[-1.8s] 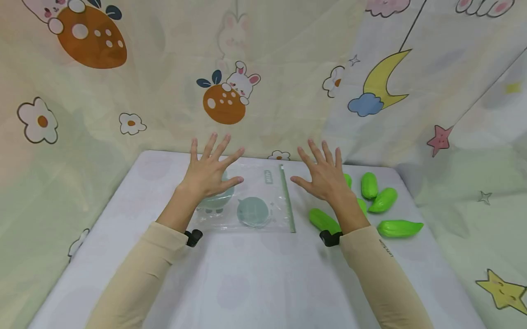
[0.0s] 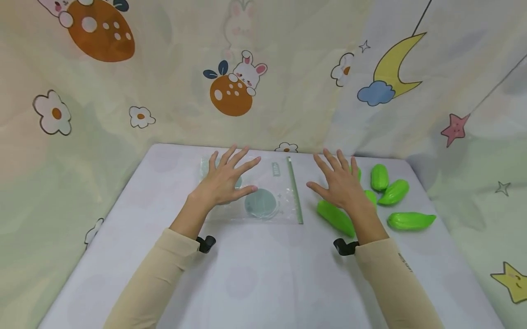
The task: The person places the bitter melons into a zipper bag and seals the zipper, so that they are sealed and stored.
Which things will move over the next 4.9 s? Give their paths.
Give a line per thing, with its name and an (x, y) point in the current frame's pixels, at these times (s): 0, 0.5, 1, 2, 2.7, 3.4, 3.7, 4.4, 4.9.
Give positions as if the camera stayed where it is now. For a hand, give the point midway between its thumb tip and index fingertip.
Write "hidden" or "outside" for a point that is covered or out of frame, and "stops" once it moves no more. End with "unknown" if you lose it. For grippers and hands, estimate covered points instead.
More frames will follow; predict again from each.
left hand: (259, 173) (263, 178) (269, 185) (291, 206) (298, 214) (300, 217) (299, 218) (292, 217) (290, 217)
right hand: (314, 169) (313, 171) (315, 173) (317, 177) (318, 179) (323, 175) (322, 176) (312, 182) (300, 192)

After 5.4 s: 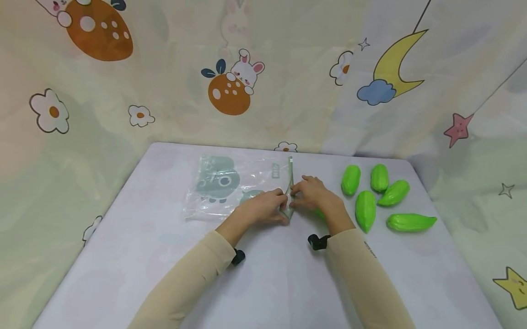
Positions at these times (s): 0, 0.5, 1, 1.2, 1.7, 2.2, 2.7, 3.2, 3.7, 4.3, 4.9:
left hand: (287, 218) (285, 220) (282, 217) (280, 215) (274, 210) (274, 208) (268, 210) (268, 208) stops
right hand: (292, 201) (293, 202) (292, 203) (292, 203) (291, 203) (292, 202) (291, 202) (292, 203) (292, 201) (303, 195) (315, 208)

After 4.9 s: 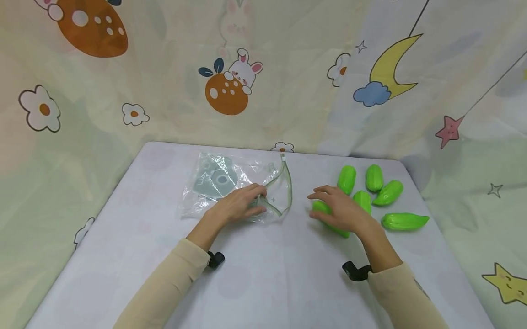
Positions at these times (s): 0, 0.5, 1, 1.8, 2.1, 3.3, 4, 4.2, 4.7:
green bitter melon: (329, 217) (329, 217) (330, 214) (325, 216) (323, 215) (306, 195) (297, 192) (295, 191) (292, 190)
right hand: (313, 208) (322, 214) (326, 220) (326, 221) (322, 220) (309, 196) (299, 194) (296, 193) (293, 191)

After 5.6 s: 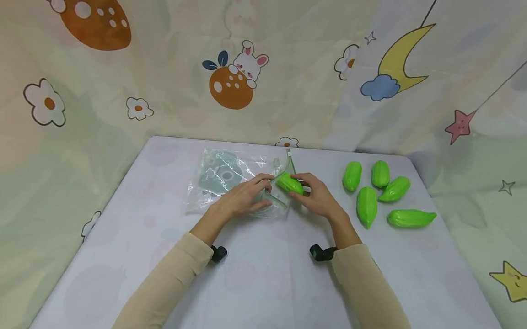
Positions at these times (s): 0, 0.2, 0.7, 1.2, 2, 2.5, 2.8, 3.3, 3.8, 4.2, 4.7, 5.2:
green bitter melon: (290, 185) (289, 184) (285, 180) (282, 177) (277, 179) stops
right hand: (293, 186) (293, 186) (295, 182) (297, 180) (301, 182) (319, 185) (330, 187) (344, 189) (353, 194) (362, 196) (367, 199) (366, 204)

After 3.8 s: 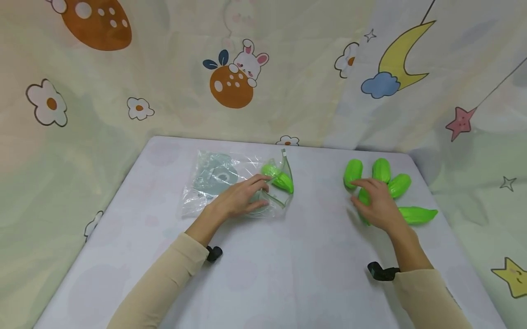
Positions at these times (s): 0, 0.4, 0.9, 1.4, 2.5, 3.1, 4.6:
green bitter melon: (364, 203) (364, 203) (367, 204) (365, 203) (358, 204) (351, 199) (315, 182)
right hand: (355, 192) (363, 194) (369, 197) (367, 201) (359, 208) (354, 205) (319, 186)

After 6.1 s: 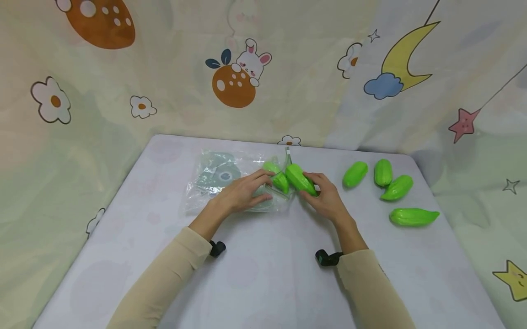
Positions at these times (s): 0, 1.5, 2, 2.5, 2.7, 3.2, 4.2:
green bitter melon: (301, 180) (293, 180) (289, 181) (286, 180) stops
right hand: (304, 184) (302, 183) (300, 184) (299, 184) (299, 183) (305, 180) (339, 175)

